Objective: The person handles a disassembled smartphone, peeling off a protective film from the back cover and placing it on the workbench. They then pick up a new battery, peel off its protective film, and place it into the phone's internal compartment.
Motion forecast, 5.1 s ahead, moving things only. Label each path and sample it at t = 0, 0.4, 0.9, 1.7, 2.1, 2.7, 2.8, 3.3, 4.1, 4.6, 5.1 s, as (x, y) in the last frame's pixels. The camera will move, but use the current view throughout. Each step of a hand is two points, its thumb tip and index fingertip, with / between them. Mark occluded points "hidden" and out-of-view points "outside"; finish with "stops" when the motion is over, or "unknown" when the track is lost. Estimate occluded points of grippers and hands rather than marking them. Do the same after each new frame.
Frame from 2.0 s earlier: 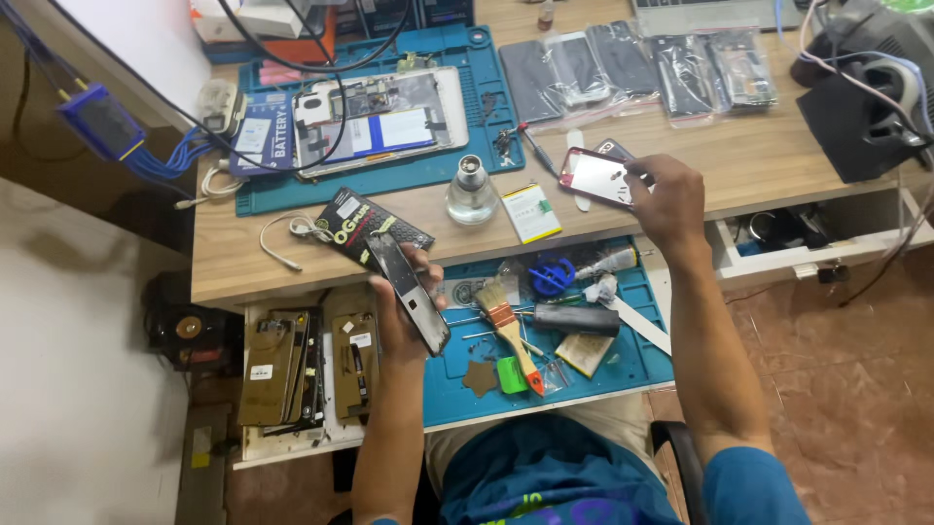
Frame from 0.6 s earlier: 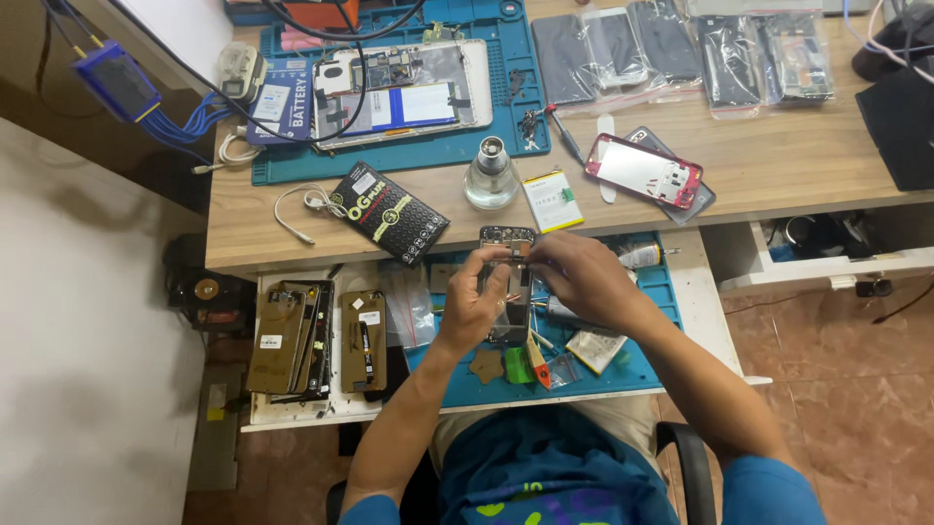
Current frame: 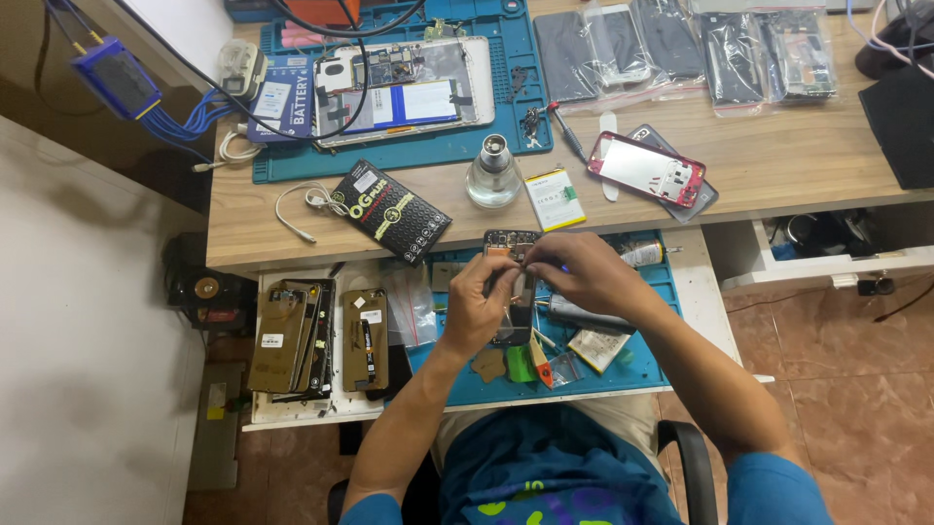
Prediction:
disassembled smartphone chassis: (511, 287) (512, 293) (515, 300) (519, 317) (522, 328) (526, 328) stops
left hand: (516, 270)/(519, 269) (514, 264)/(519, 264) (526, 276)/(529, 273) (522, 287)/(530, 247) (524, 300)/(538, 268) (523, 297)/(536, 265) (523, 296)/(536, 264) (525, 298)/(538, 265) (527, 301)/(541, 265) (522, 298)/(536, 262) (522, 298)/(533, 262)
right hand: (532, 264)/(523, 263) (529, 272)/(522, 265) (538, 273)/(527, 274) (557, 273)/(548, 275) (555, 283)/(546, 283) (558, 270)/(546, 265) (557, 270)/(550, 264) (544, 276)/(546, 277) (542, 287)/(538, 276) (543, 278)/(534, 267) (539, 280)/(533, 265)

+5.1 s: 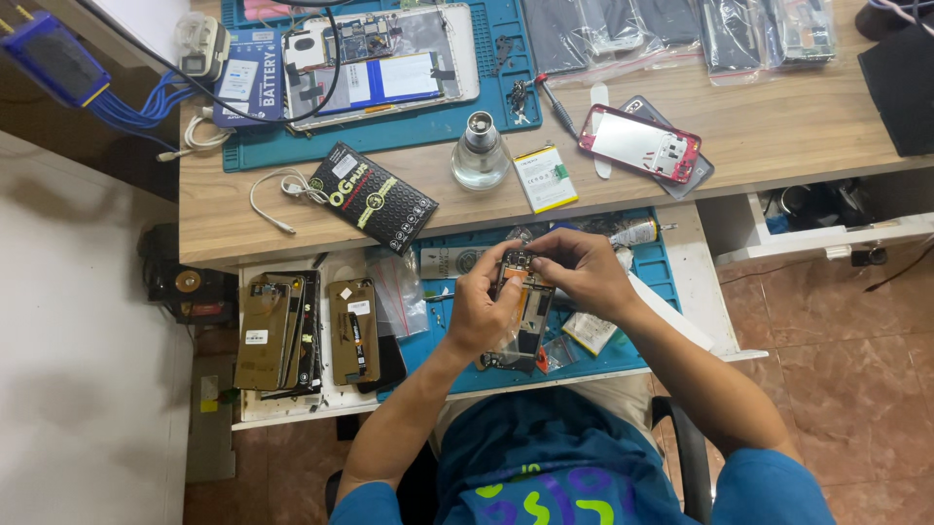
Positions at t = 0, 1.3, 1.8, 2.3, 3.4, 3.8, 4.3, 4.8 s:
disassembled smartphone chassis: (520, 309) (508, 291) (507, 294) (509, 293) (514, 294) stops
left hand: (513, 285)/(523, 247) (504, 263)/(495, 237) (502, 263)/(494, 238) (505, 266)/(496, 238) (500, 262)/(498, 240) (507, 262)/(503, 240) stops
right hand: (530, 265)/(523, 249) (508, 247)/(505, 236) (507, 249)/(501, 233) (506, 250)/(502, 234) (507, 253)/(503, 236) (512, 249)/(508, 234) stops

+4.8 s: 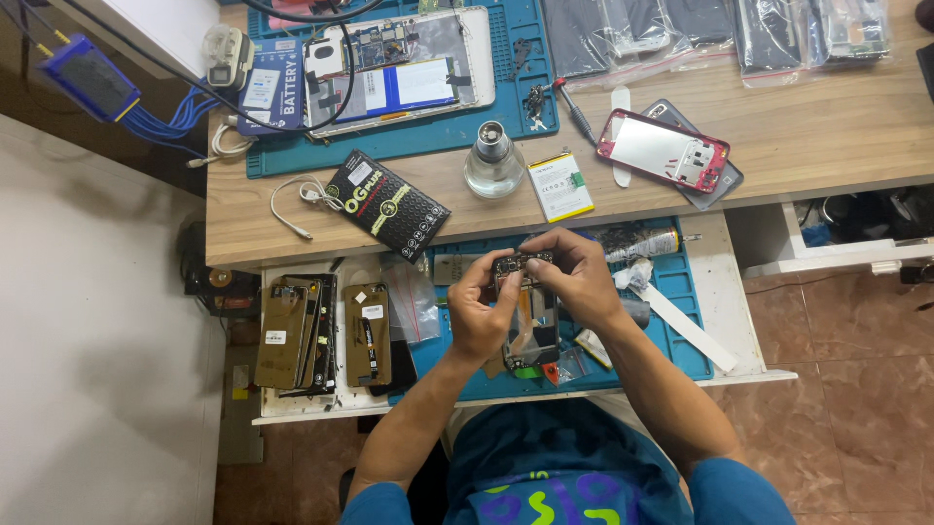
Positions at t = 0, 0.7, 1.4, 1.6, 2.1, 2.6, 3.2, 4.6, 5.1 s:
disassembled smartphone chassis: (527, 309) (528, 308) (528, 309) (527, 312) (529, 312) (529, 312) (473, 284) (489, 282) (490, 280)
left hand: (518, 273)/(514, 251) (519, 277)/(518, 255) (515, 271)/(513, 250) (513, 271)/(513, 248) (515, 271)/(515, 248) (516, 272)/(516, 249) (423, 247)/(452, 216) (444, 246)/(481, 215) (444, 245)/(482, 214)
right hand: (526, 265)/(520, 250) (528, 261)/(522, 250) (529, 263)/(521, 245) (521, 272)/(519, 252) (527, 265)/(521, 248) (528, 261)/(523, 252) (479, 315)/(472, 301) (479, 308)/(478, 294) (479, 308)/(480, 294)

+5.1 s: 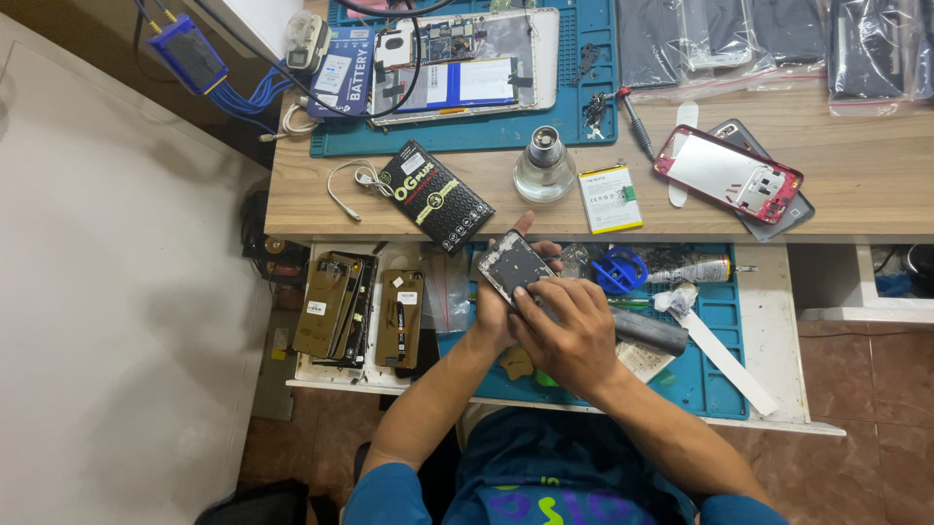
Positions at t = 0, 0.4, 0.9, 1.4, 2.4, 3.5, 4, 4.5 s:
disassembled smartphone chassis: (527, 283) (527, 282) (544, 276) (434, 305) (408, 287) (467, 282) (401, 193) (455, 297)
black OG Plus package: (435, 197) (435, 197) (435, 197) (435, 197) (454, 265) (423, 264) (368, 202) (391, 258)
replacement phone screen: hidden hidden hidden hidden hidden (516, 276) (600, 218) (611, 267)
left hand: (487, 242)/(529, 216) (488, 242)/(527, 218) (502, 247)/(533, 223) (396, 276)/(441, 240) (489, 333)/(433, 239) (479, 276)/(456, 240) (439, 235)/(388, 155) (439, 301)/(487, 239)
right hand: (513, 309)/(515, 295) (512, 307)/(514, 294) (563, 287)/(561, 280) (473, 256)/(472, 267) (485, 325)/(467, 297) (546, 285)/(543, 290) (688, 231)/(678, 243) (700, 261)/(696, 279)

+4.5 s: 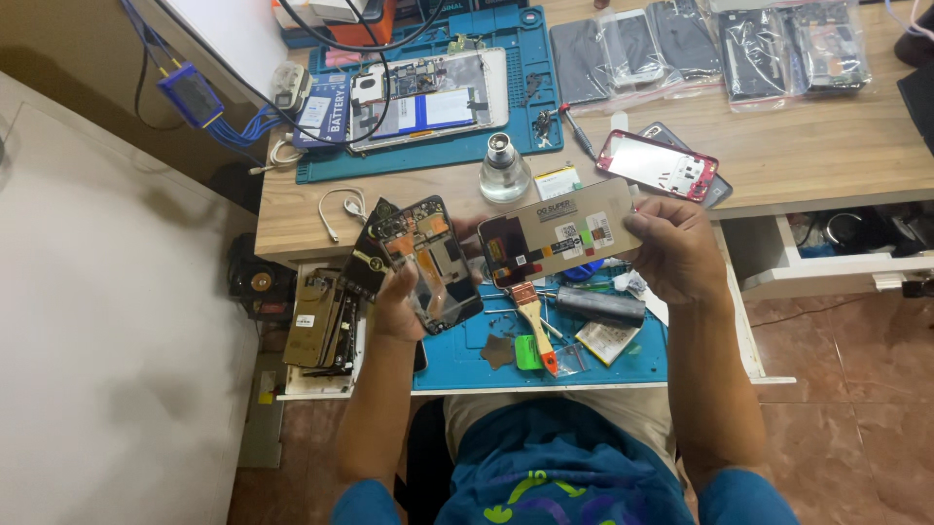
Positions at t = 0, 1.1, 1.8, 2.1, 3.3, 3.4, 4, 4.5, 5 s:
disassembled smartphone chassis: (430, 265) (532, 293) (514, 290) (515, 294) (518, 295) (517, 296) (511, 308) (469, 294) (454, 292)
black OG Plus package: (374, 248) (403, 295) stops
replacement phone screen: (560, 232) (584, 290) (550, 258) (551, 261) (545, 254) (543, 252) (541, 259) (514, 253) (499, 247)
left hand: (416, 265)/(454, 217) (533, 325)/(575, 286) (532, 330)/(547, 266) (532, 338)/(543, 280) (538, 332)/(544, 251) (531, 334)/(542, 254) (520, 334)/(542, 291) (472, 317)/(488, 262) (446, 302)/(467, 267)
right hand: (629, 216)/(629, 231) (592, 234)/(597, 242) (569, 252)/(565, 242) (569, 254)/(568, 244) (561, 258)/(561, 261) (553, 265)/(553, 269) (555, 280)/(556, 279) (601, 271)/(601, 267) (566, 299)/(562, 279)

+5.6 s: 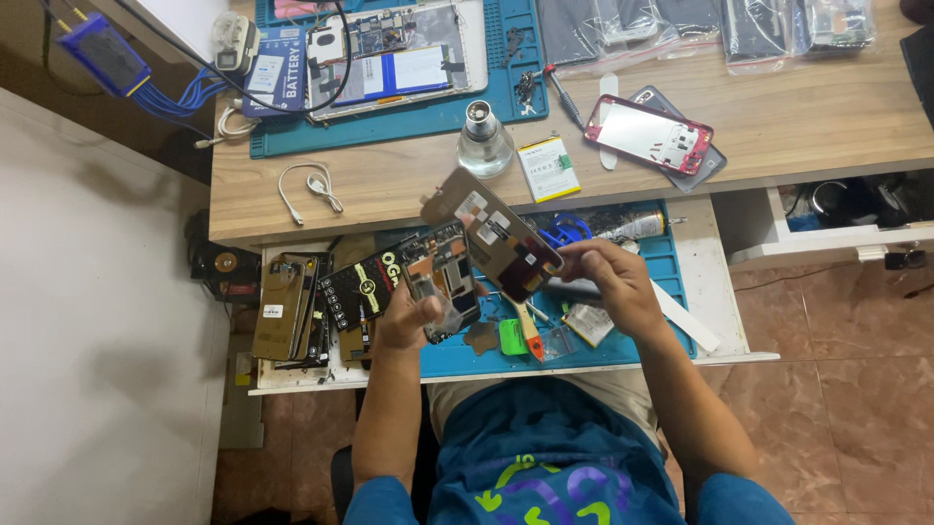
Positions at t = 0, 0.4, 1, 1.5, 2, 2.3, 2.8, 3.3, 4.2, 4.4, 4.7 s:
disassembled smartphone chassis: (441, 280) (490, 273) (485, 245) (509, 257) (514, 255) (509, 235) (495, 238) (509, 241) stops
replacement phone screen: (492, 233) (546, 250) (602, 234) (603, 247) (616, 211) (623, 206) (578, 218) (553, 218) (518, 232) stops
left hand: (441, 308)/(463, 243) (491, 319)/(529, 234) (438, 212)/(499, 201) (527, 230)/(504, 208) (505, 252)/(508, 189) (483, 253)/(507, 176) (471, 267)/(490, 177) (507, 282)/(498, 185) (533, 277)/(500, 197) stops
right hand: (588, 251)/(562, 249) (594, 239)/(529, 227) (652, 241)/(570, 240) (654, 264)/(567, 247) (622, 271)/(631, 187) (621, 281)/(655, 188) (578, 287)/(611, 194) (554, 278)/(584, 188) (513, 290)/(525, 202) (520, 288)/(523, 218) (518, 296)/(519, 224)

